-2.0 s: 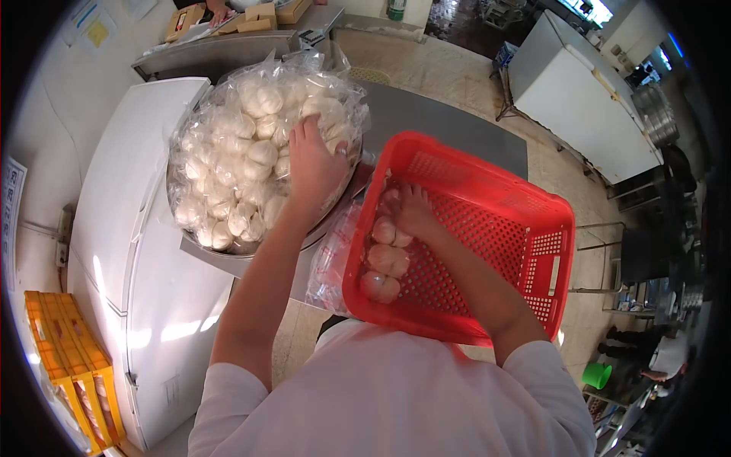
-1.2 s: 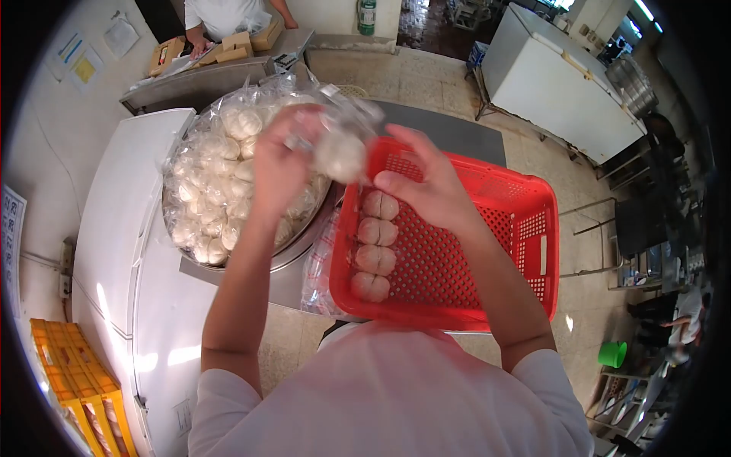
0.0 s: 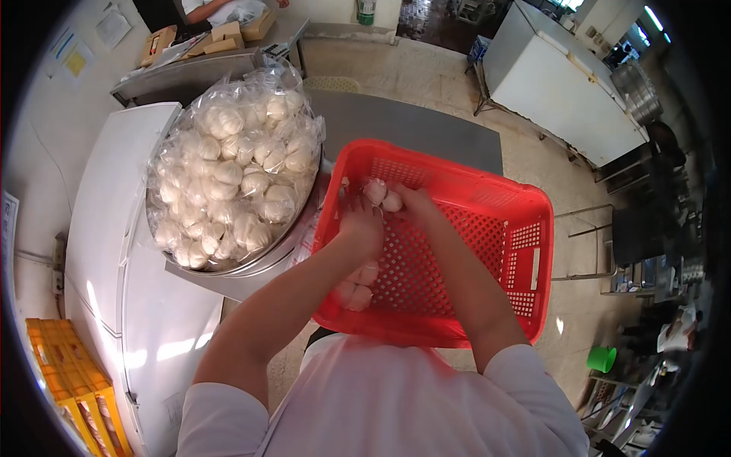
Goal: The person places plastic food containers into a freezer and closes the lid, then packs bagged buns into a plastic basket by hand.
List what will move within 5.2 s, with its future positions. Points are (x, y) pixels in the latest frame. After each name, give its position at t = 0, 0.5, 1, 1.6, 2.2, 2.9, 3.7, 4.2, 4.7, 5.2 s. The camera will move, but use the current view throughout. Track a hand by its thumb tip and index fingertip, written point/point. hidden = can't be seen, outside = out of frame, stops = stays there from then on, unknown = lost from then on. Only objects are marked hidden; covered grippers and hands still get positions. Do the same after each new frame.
bagged white buns: (383, 195) (364, 191) stops
bagged white buns: hidden hidden hidden hidden hidden (263, 265) (398, 290) (381, 299) stops
bagged white buns: hidden hidden hidden hidden hidden hidden hidden hidden (247, 236) (264, 258)
left hand: (377, 245)/(370, 210) (381, 250)/(381, 216) (327, 273)/(321, 236) (322, 277)/(310, 234) (310, 272)/(276, 231) (261, 269)/(249, 258) (347, 274)/(341, 252) (349, 280)/(343, 269) (249, 234)/(239, 223) (266, 242)/(240, 233)
right hand: (392, 181)/(390, 188) (374, 182)/(383, 191) (375, 203)/(374, 206) (355, 256)/(358, 254) (355, 208)/(374, 188) (271, 277)/(268, 242) (388, 294)/(392, 278) (375, 301)/(371, 288) (378, 307)/(379, 285) (271, 266)/(280, 229)

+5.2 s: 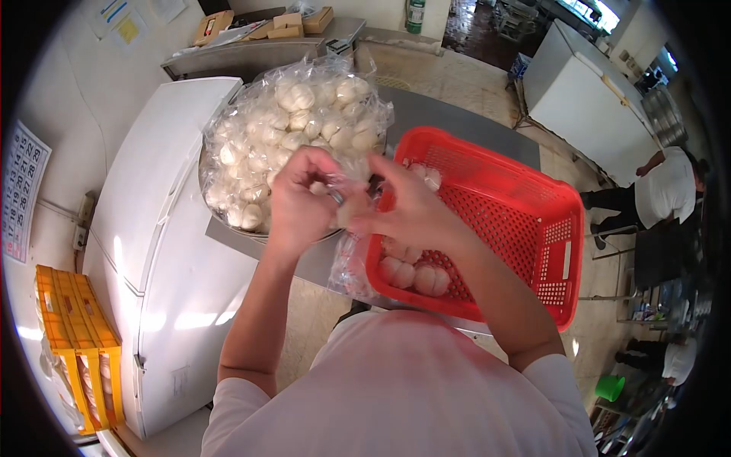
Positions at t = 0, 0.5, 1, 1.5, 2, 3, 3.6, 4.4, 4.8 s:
bagged white buns: (352, 200) (408, 223) (456, 233) (438, 253) (429, 255) (439, 254) stops
bagged white buns: hidden hidden hidden hidden hidden (413, 207) (428, 196) (436, 229) (436, 228)
left hand: (356, 185)/(337, 171) (424, 255)/(411, 200) (451, 215)/(460, 216) (413, 227)/(411, 212) (410, 226)/(407, 209) (413, 143)/(399, 110) (440, 204)/(444, 194) (405, 215)/(402, 200) (357, 171)/(357, 163)
right hand: (358, 209)/(367, 179) (397, 194)/(400, 187) (445, 246)/(450, 203) (433, 239)/(436, 241) (422, 252)/(433, 248) (402, 173)/(404, 167) (430, 213)/(437, 178) (434, 219)/(440, 218) (435, 234)/(443, 218)

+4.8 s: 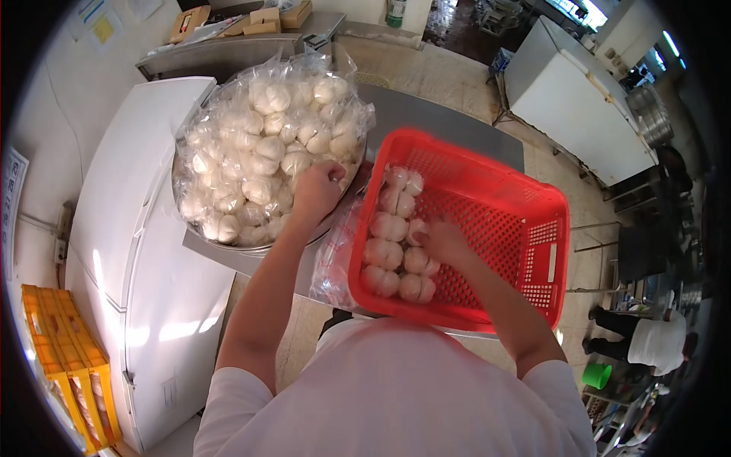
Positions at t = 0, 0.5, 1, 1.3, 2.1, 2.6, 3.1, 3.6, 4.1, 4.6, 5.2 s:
bagged white buns: (331, 175) (401, 215) (417, 258) (449, 194) (424, 209) stops
bagged white buns: hidden hidden hidden hidden (344, 128) (429, 167) (440, 242) (474, 197) (434, 189) stops
left hand: (336, 179)/(336, 170) (390, 165)/(413, 142) (427, 238)/(433, 222) (408, 225)/(395, 191) (343, 130)/(344, 110) (430, 131)/(451, 135) (454, 256)/(449, 229) (453, 223)/(445, 198) (432, 245)/(435, 213) (429, 253)/(434, 220) (396, 255)/(403, 231)
right hand: (418, 241)/(426, 223) (389, 187)/(384, 172) (427, 270)/(425, 231) (452, 188)/(454, 188) (423, 202)/(431, 196) (435, 175)/(443, 147) (437, 229)/(437, 209) (474, 188)/(472, 189) (436, 181)/(445, 190) (436, 181)/(440, 190) (442, 187)/(437, 201)

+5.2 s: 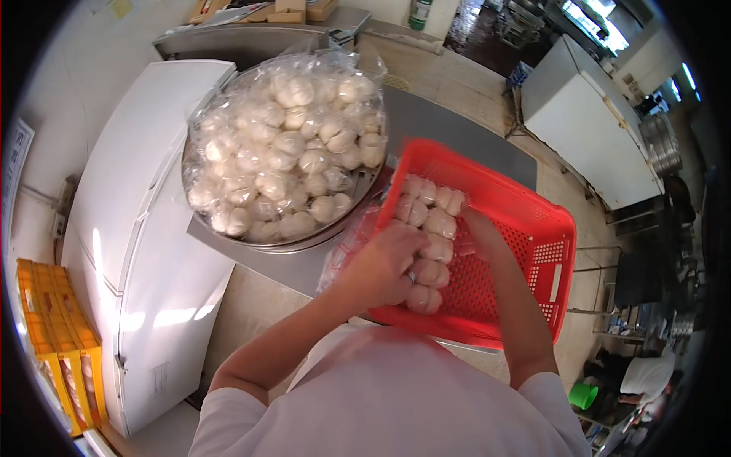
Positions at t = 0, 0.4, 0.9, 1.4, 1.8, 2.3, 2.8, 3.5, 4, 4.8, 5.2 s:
bagged white buns: hidden (248, 157) (402, 255) (482, 275) (463, 303) (447, 304) (445, 303) (451, 308) stops
bagged white buns: hidden hidden hidden hidden hidden hidden (261, 168) (317, 204) (452, 268) (476, 274) (482, 286)
left hand: (413, 268)/(424, 245) (263, 162)/(265, 154) (410, 223)/(410, 181) (494, 253)/(500, 256) (437, 261)/(433, 240) (417, 269)/(413, 262) (288, 193)/(271, 164) (307, 178)/(306, 169) (448, 289)/(440, 219) (489, 304)/(473, 242) (492, 315)/(491, 277)
right hand: (460, 201)/(452, 213) (441, 213)/(456, 196) (395, 222)/(392, 210) (485, 291)/(502, 254) (465, 300)/(465, 288) (448, 299)/(445, 292) (440, 305)/(442, 295) (463, 261)/(468, 227) (459, 237)/(459, 223) (493, 272)/(484, 249) (483, 295)/(485, 260)

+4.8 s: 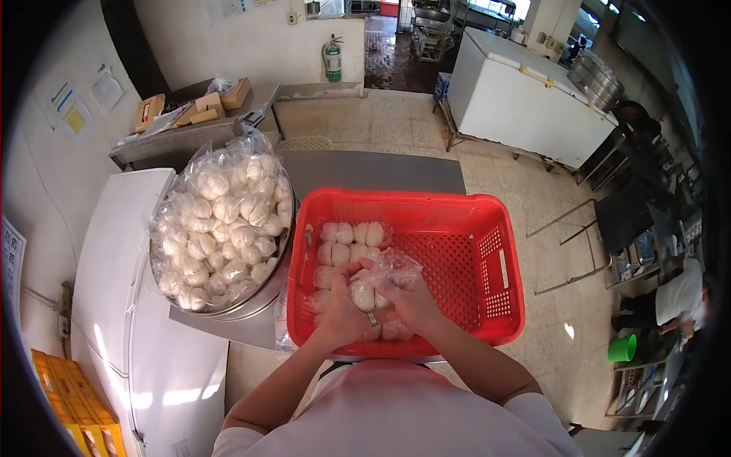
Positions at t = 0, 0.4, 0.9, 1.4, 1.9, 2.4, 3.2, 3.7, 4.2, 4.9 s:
bagged white buns: (371, 290) (381, 299) (405, 274) (396, 303) (393, 302) (401, 303) stops
bagged white buns: hidden hidden hidden hidden (255, 231) (280, 219) (389, 277) (401, 278) stops
bagged white buns: hidden hidden hidden hidden hidden hidden hidden hidden (236, 236) (262, 242)
left hand: (394, 313)/(358, 264) (397, 323)/(388, 288) (361, 276)/(348, 257) (318, 301)/(312, 290) (261, 233)/(251, 225) (261, 206)/(269, 202) (387, 257)/(392, 258) (333, 274)/(326, 262) (249, 240)/(229, 230) (246, 241)/(249, 225)
right hand: (373, 283)/(366, 266) (374, 306)/(370, 275) (399, 277)/(408, 258) (391, 291)/(400, 302) (386, 296)/(399, 292) (382, 266)/(386, 244) (381, 287)/(383, 240) (394, 260)/(401, 265) (375, 269)/(393, 260) (336, 262)/(344, 230)

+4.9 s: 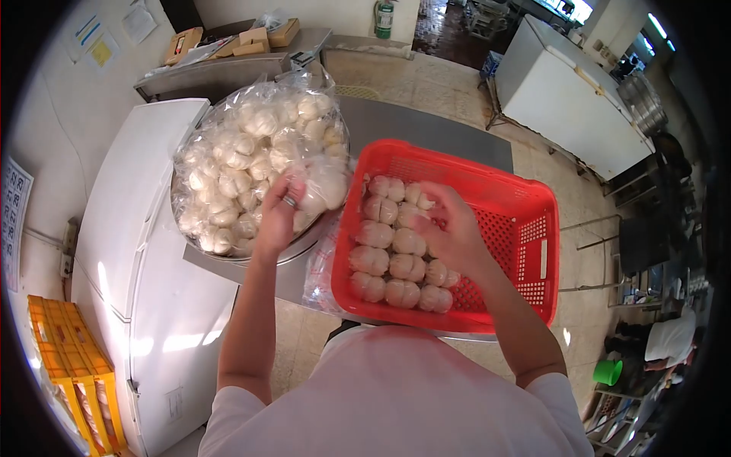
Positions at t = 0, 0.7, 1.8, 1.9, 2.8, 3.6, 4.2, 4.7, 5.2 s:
bagged white buns: (321, 185) (436, 255) (444, 222) (442, 224) hidden hidden (443, 224) stops
bagged white buns: hidden hidden hidden hidden (305, 147) (443, 260) (463, 202) (448, 201) (445, 201)
left hand: (304, 181)/(306, 164) (451, 278)/(452, 243) (399, 254)/(398, 237) (389, 254)/(387, 236) (291, 133)/(297, 131) (453, 279)/(448, 242) (430, 255)/(423, 237) (410, 266)/(406, 250) (418, 269)/(414, 252)
right hand: (413, 220)/(423, 187) (527, 203)/(515, 188) (443, 204)/(447, 209) (440, 206)/(443, 212) (428, 206)/(442, 181) (431, 240)/(427, 211) (460, 189)/(457, 190) (452, 187)/(454, 189) (451, 191)/(456, 199)

